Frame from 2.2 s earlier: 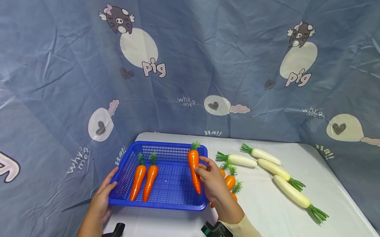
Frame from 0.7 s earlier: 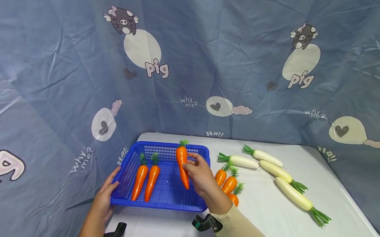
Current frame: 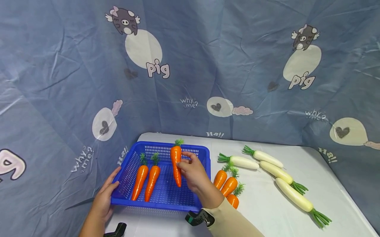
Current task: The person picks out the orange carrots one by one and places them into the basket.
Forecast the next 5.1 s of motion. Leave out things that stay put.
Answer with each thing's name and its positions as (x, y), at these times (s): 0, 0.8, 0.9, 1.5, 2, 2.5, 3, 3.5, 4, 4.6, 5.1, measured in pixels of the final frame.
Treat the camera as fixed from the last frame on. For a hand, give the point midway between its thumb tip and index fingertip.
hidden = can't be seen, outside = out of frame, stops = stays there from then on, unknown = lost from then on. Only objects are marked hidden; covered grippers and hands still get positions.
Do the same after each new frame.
orange carrot: (177, 164) (167, 166) (167, 166) (163, 171) (163, 173) (161, 184) (166, 187) stops
right hand: (175, 158) (166, 160) (166, 161) (162, 164) (162, 166) (163, 167) (163, 167) (164, 167) (165, 167) (169, 169) (177, 169)

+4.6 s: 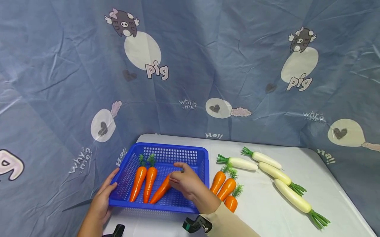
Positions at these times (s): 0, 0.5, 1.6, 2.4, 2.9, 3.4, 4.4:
right hand: (168, 171) (175, 170) (195, 168) (208, 176) (215, 184) (234, 183) (237, 191)

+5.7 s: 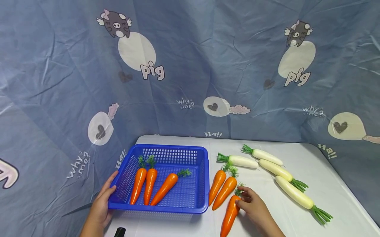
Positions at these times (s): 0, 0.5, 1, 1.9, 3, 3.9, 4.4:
orange carrot: (230, 215) (231, 215) (230, 215) (233, 213) (234, 207) (231, 201) (224, 199)
right hand: (232, 195) (231, 195) (227, 198) (229, 198) (234, 192) (231, 185) (225, 184)

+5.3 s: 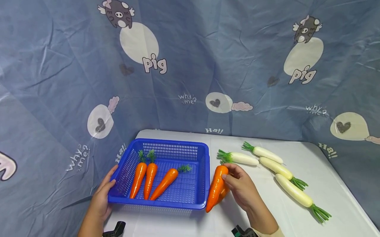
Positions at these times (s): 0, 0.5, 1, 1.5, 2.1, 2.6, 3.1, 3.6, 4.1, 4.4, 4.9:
orange carrot: (217, 187) (212, 183) (205, 181) (200, 181) (194, 181) (189, 183) (184, 185) (180, 183) (179, 182) (179, 179) (178, 178)
right hand: (218, 171) (213, 166) (206, 164) (200, 163) (193, 163) (187, 165) (182, 167) (178, 166) (177, 165) (179, 163) (181, 161)

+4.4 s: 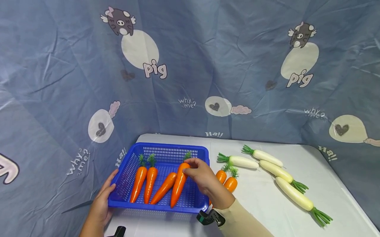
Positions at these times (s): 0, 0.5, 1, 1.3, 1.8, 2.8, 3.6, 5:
right hand: (179, 167) (181, 165) (181, 164) (182, 162) (183, 163) (195, 158) (210, 157) (221, 172)

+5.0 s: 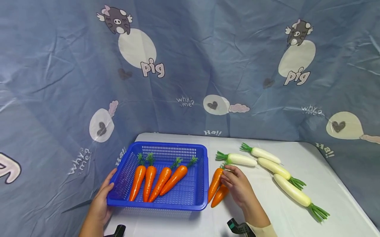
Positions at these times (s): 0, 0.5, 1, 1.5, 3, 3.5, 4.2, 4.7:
right hand: (220, 170) (223, 173) (226, 178) stops

